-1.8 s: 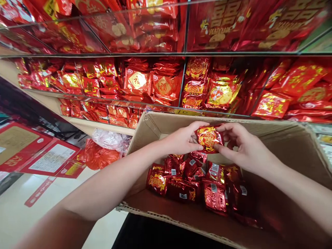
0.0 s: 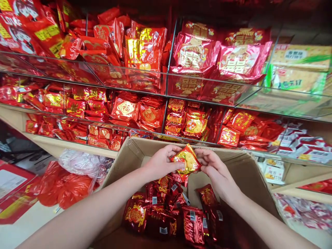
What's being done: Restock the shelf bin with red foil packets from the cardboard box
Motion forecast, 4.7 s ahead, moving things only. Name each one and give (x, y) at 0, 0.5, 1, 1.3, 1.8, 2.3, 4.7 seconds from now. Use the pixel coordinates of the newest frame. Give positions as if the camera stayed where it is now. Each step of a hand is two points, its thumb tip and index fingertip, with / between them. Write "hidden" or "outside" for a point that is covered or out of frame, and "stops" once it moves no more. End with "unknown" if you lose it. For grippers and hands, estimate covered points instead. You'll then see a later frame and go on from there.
red and yellow foil packet: (186, 160) (190, 165) (185, 173) (192, 187) (193, 197) (194, 194) (194, 194)
red foil packet with gold emblem: hidden hidden hidden (164, 175) (169, 190) (186, 162) hidden
left hand: (187, 166)/(184, 154) (186, 160)/(182, 148) (181, 176)/(179, 164) (161, 201)/(167, 187) (167, 195)/(168, 182) (184, 161)/(183, 155) (173, 139)/(178, 139)
right hand: (202, 163)/(196, 151) (199, 157)/(194, 163) (188, 180)/(191, 176) (196, 190)/(193, 180) (190, 189)/(189, 183) (189, 166)/(191, 157) (198, 112)/(201, 111)

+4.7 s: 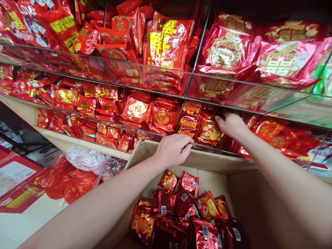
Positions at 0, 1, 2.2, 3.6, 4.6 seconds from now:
red foil packet with gold emblem: (189, 183) (189, 184) (208, 164) hidden hidden
left hand: (190, 145)/(195, 145) (192, 147)/(194, 146) (206, 164)/(199, 152) (184, 146)/(186, 145) (184, 146)/(186, 145)
right hand: (215, 116)/(219, 114) (193, 191)/(192, 180) (218, 172)/(215, 159) (228, 112)/(225, 111) (213, 111)/(217, 112)

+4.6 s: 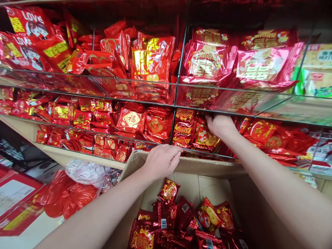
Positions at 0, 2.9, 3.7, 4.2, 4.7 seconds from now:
left hand: (178, 154)/(181, 153) (176, 156)/(179, 154) (212, 122)/(200, 120) (203, 127)/(199, 121) (207, 123)/(199, 119)
right hand: (207, 117)/(211, 116) (211, 112)/(214, 111) (212, 111)/(212, 109) (203, 111)/(204, 118) unknown

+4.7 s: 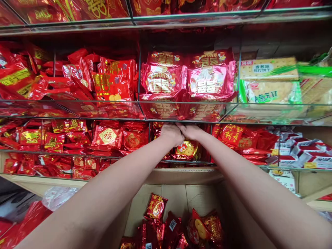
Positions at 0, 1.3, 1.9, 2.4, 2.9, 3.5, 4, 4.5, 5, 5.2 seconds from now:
red and yellow foil packet: (197, 228) (197, 228) (197, 236) (180, 204) (176, 190) (191, 209) (193, 231) (193, 238) stops
red foil packet with gold emblem: (156, 207) (156, 207) (156, 213) (147, 230) (147, 230) (155, 221) (158, 216) (174, 216) (173, 193) (174, 180)
left hand: (185, 133)/(179, 129) (173, 149)/(169, 133) (150, 242)/(155, 221) (171, 221)/(173, 206) (170, 194)/(169, 185) (158, 228)/(162, 214) (159, 222)/(158, 204) (177, 207)/(174, 199) (169, 179)/(162, 175) (169, 167)/(162, 164)

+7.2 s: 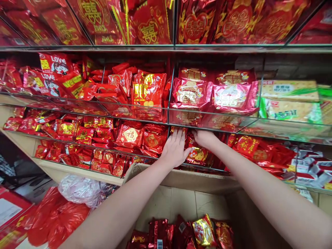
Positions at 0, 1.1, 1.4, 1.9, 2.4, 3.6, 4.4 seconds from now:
red foil packet with gold emblem: hidden (185, 238) (181, 216) (194, 189) (197, 188) (192, 194) (199, 194)
left hand: (191, 148)/(185, 133) outside/(165, 232) (182, 226)/(178, 216) (200, 208)/(193, 173) (193, 190)/(197, 180) (183, 174)/(186, 174) (192, 192)/(188, 179)
right hand: (193, 131)/(190, 130) (188, 234)/(184, 233) (181, 231)/(180, 229) (212, 193)/(204, 173) (212, 181)/(207, 192) (202, 198)/(198, 178) (207, 207)/(204, 190)

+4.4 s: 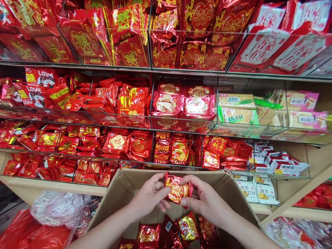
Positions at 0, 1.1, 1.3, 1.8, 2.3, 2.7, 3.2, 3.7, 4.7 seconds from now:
red and yellow foil packet: hidden hidden hidden hidden (177, 206) (172, 203) (174, 211) (177, 213) hidden
left hand: (172, 188)/(171, 179) (165, 247)/(170, 237) outside outside/(155, 248) (173, 199)/(173, 196) (173, 209)/(169, 189) (178, 220)/(173, 203) (177, 220)/(175, 208) (152, 223)/(157, 220)
right hand: (182, 198)/(182, 185) (191, 151)/(190, 152) (196, 152)/(195, 152) (194, 179)/(195, 176) (179, 203)/(177, 203) (188, 207)/(178, 191) (180, 214)/(179, 195) (182, 216)/(184, 207) (202, 239)/(190, 215)

